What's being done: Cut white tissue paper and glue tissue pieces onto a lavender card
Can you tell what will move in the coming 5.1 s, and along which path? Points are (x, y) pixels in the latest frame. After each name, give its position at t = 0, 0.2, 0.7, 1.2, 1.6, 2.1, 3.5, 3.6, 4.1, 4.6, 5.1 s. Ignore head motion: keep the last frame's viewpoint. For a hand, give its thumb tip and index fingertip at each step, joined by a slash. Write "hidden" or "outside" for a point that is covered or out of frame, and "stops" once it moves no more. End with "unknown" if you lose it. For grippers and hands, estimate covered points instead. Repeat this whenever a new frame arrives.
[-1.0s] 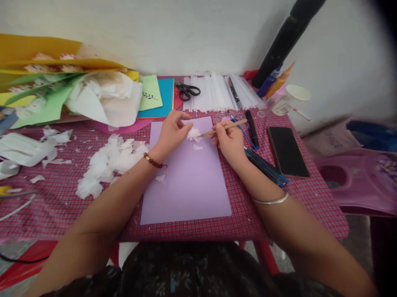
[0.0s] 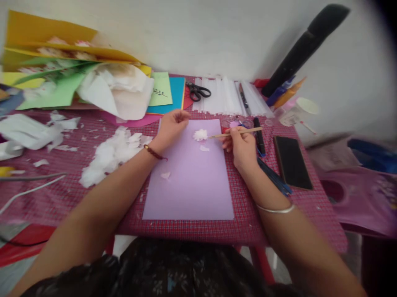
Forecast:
thin wooden stick: (236, 133) (235, 132) (232, 134) (233, 133) (227, 136) (225, 133) (231, 136) (228, 136) (215, 147) (228, 135) (225, 136)
small white tissue piece: hidden hidden hidden (154, 134) (172, 139) (190, 144) (203, 133) stops
left hand: (187, 122)/(189, 118) (156, 100)/(149, 104) (147, 144)/(137, 152) (154, 133)/(146, 135) (178, 122)/(180, 126) (193, 140)/(192, 139) (200, 136)/(202, 130) (201, 132)/(201, 129) (190, 122)/(190, 129) (186, 120)/(184, 123) (193, 131)/(191, 132)
right hand: (232, 125)/(229, 132) (228, 127)/(226, 133) (227, 129)/(225, 133) (227, 126)/(225, 134) (215, 132)/(218, 138) (216, 128)/(218, 133) (220, 131)/(221, 137) (219, 131)/(219, 138) (208, 144)/(204, 145) (223, 127)/(223, 134) (217, 131)/(216, 135)

